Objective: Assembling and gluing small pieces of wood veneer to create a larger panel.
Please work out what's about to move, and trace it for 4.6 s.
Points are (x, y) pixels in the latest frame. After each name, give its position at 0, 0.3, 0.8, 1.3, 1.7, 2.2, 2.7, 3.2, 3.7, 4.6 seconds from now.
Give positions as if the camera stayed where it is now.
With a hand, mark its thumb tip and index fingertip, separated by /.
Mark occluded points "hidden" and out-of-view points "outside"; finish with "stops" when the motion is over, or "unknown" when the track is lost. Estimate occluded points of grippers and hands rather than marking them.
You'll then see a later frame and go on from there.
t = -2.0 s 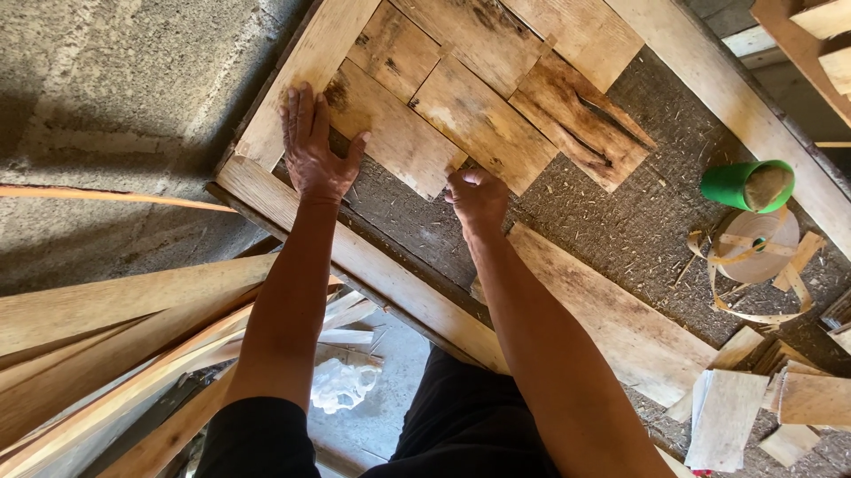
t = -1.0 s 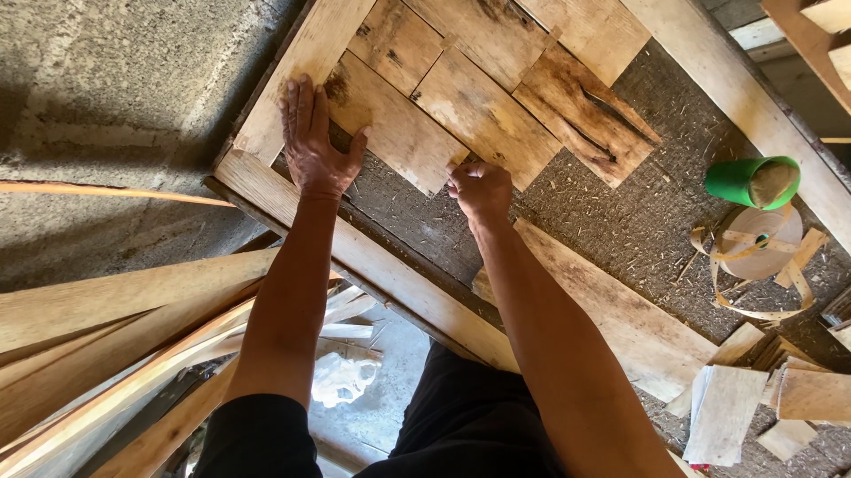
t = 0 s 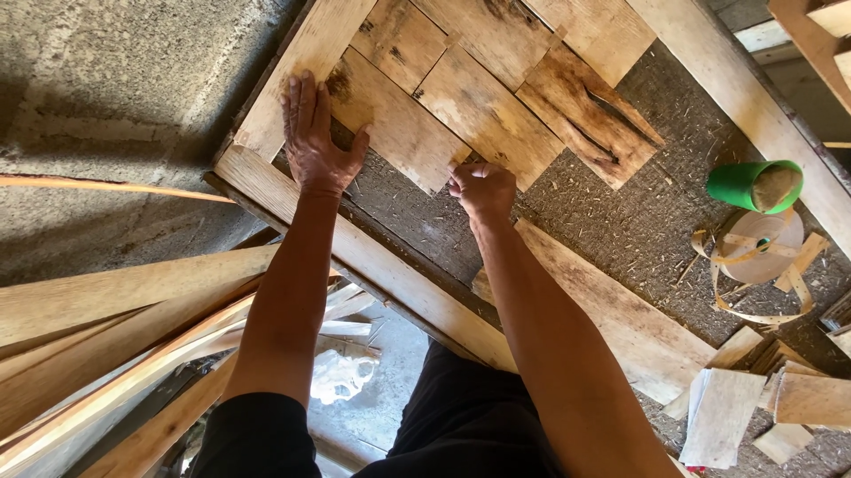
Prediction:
red utility knife: (695, 470) (695, 470) (695, 470) (695, 470) (695, 470) (695, 470) (695, 470) (695, 470) (695, 470) (744, 464)
left hand: (363, 119)/(319, 80) (366, 119)/(295, 72) (361, 110)/(314, 73) (375, 119)/(312, 74) (373, 120)/(312, 76) (380, 115)/(323, 71) (367, 75)/(306, 32) (443, 120)/(398, 68) (654, 286)/(655, 264) (686, 225)/(697, 215)
right hand: (453, 166)/(457, 173) (453, 166)/(457, 173) (452, 160)/(457, 171) (451, 159)/(456, 169) (452, 160)/(455, 168) (475, 255)/(477, 262) (564, 339)/(566, 337) (618, 393)/(622, 388) (701, 456)/(725, 451) (719, 469)/(725, 458)

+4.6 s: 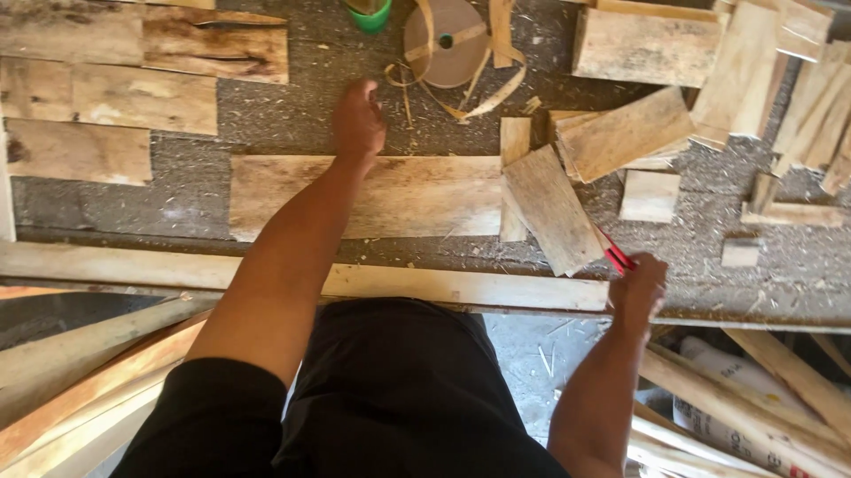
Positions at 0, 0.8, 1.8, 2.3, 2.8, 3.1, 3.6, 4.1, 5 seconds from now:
red utility knife: (616, 254) (543, 235) (422, 150) (418, 145) stops
loose strip of the brown paper tape roll: (410, 77) (407, 68) (390, 78) (391, 75) (390, 73) stops
left hand: (372, 100)/(374, 86) (397, 108)/(397, 111) (387, 141)/(387, 132) (384, 139)/(387, 124) stops
right hand: (630, 276)/(630, 262) (529, 266)/(537, 241) (446, 162)/(444, 153) (443, 154)/(440, 149) (442, 155)/(436, 149) stops

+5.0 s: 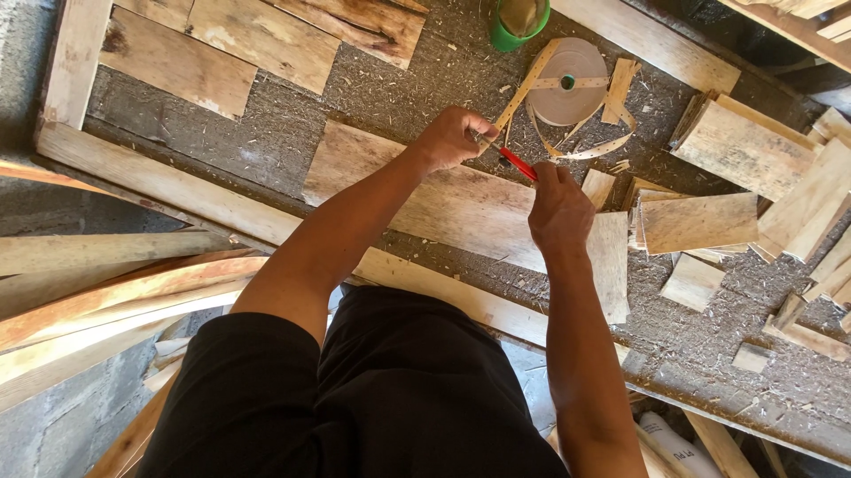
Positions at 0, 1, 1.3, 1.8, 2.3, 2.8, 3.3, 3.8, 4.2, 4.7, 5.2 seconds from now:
red utility knife: (517, 163) (524, 178) (523, 186) stops
small piece of brown paper tape: hidden (477, 160) (477, 168) (492, 112) (509, 43) (513, 46) (523, 39) (518, 43) (509, 45) (511, 44) (501, 35)
loose strip of the brown paper tape roll: (524, 88) (540, 94) stops
left hand: (479, 148)/(493, 132) (476, 160)/(472, 125) (474, 166)/(473, 134) (480, 113)/(475, 101) (506, 39)/(473, 45) (508, 38)/(468, 39) (496, 28)/(475, 12) (508, 41)/(484, 7) (508, 37)/(479, 10) (504, 43)/(478, 16) (493, 35)/(467, 19)
right hand: (538, 183)/(537, 175) (527, 188)/(530, 174) (481, 173)/(476, 160) (502, 109)/(503, 108) (517, 41)/(535, 29) (516, 43)/(538, 35) (535, 35)/(556, 25) (532, 37)/(548, 28) (515, 38)/(562, 22) (518, 36)/(572, 16) (534, 24)/(543, 18)

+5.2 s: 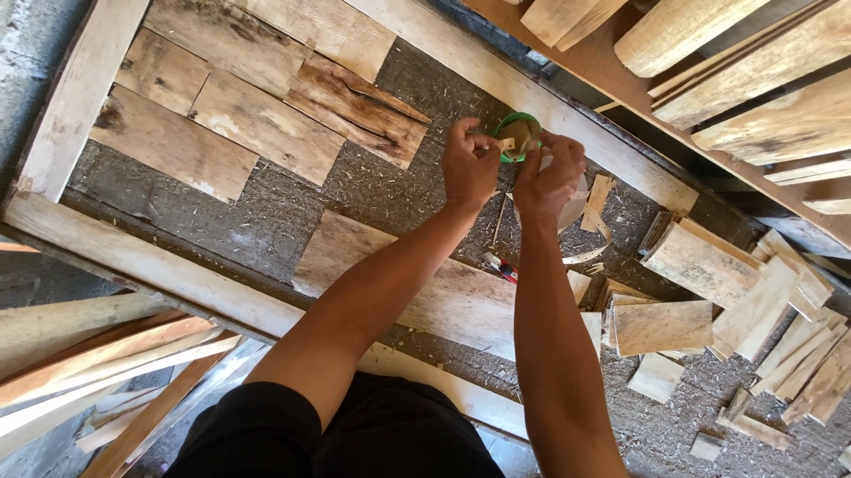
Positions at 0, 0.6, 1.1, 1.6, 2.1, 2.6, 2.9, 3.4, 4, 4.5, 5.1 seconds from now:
small piece of brown paper tape: (507, 143) (402, 188) (320, 170) (304, 185) (342, 202) (431, 193) (470, 190) (542, 158) stops
left hand: (500, 143)/(476, 123) (398, 191)/(365, 172) (248, 183)/(226, 165) (309, 186)/(312, 186) (332, 188)/(340, 194) (428, 189)/(422, 176) (469, 186)/(465, 171) (516, 164)/(511, 130) (547, 151)/(504, 130) stops
right hand: (538, 140)/(546, 136) (414, 178)/(425, 179) (323, 169)/(329, 173) (298, 186)/(305, 191) (346, 198)/(347, 199) (442, 204)/(443, 191) (477, 194)/(476, 196) (548, 159)/(546, 166) (552, 160)/(552, 171) (560, 161)/(557, 178) (545, 160)/(558, 166)

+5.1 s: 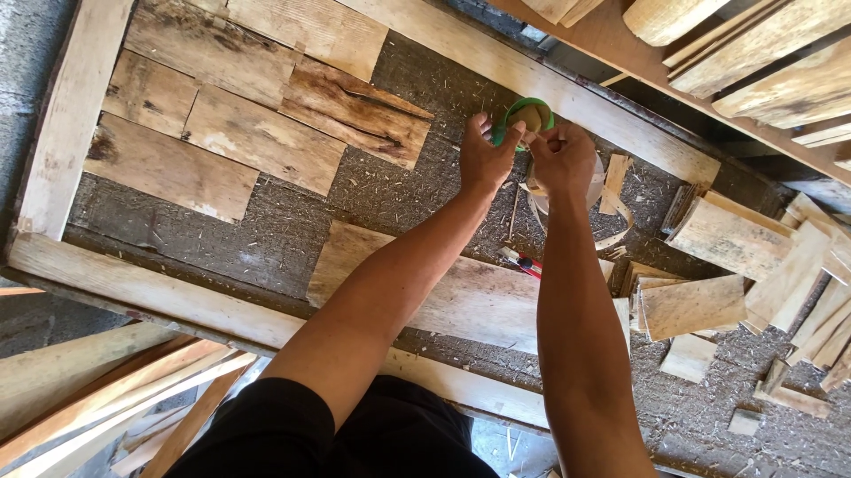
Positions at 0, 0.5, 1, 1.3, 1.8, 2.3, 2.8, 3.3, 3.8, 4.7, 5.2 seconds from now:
small piece of brown paper tape: (528, 135) (524, 135) (520, 138) (521, 141) (513, 158) (475, 190) (414, 216) (337, 215) (301, 184) (190, 126) (169, 113)
left hand: (523, 124)/(484, 115) (517, 123)/(483, 111) (505, 136)/(472, 122) (497, 146)/(466, 132) (506, 162)/(489, 135) (473, 188)/(468, 182) (408, 216)/(407, 209) (334, 214)/(331, 209) (208, 176)/(177, 161) (216, 161)/(177, 140) (212, 155)/(175, 137)
right hand: (526, 137)/(541, 143) (532, 145)/(540, 130) (526, 145)/(537, 136) (522, 149)/(536, 139) (517, 165)/(522, 159) (476, 196)/(485, 178) (417, 213)/(419, 214) (335, 214)/(339, 216) (302, 183)/(306, 190) (190, 119)/(196, 123) (164, 108)/(175, 109)

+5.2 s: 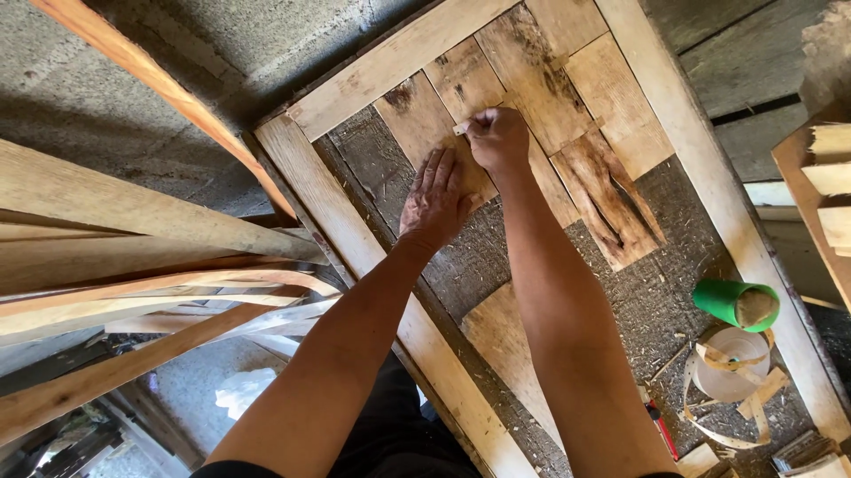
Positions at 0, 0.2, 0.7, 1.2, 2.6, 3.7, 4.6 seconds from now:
left hand: (475, 193)/(455, 154) (476, 193)/(455, 154) (476, 191)/(454, 151) (480, 196)/(455, 145) (487, 209)/(453, 147) stops

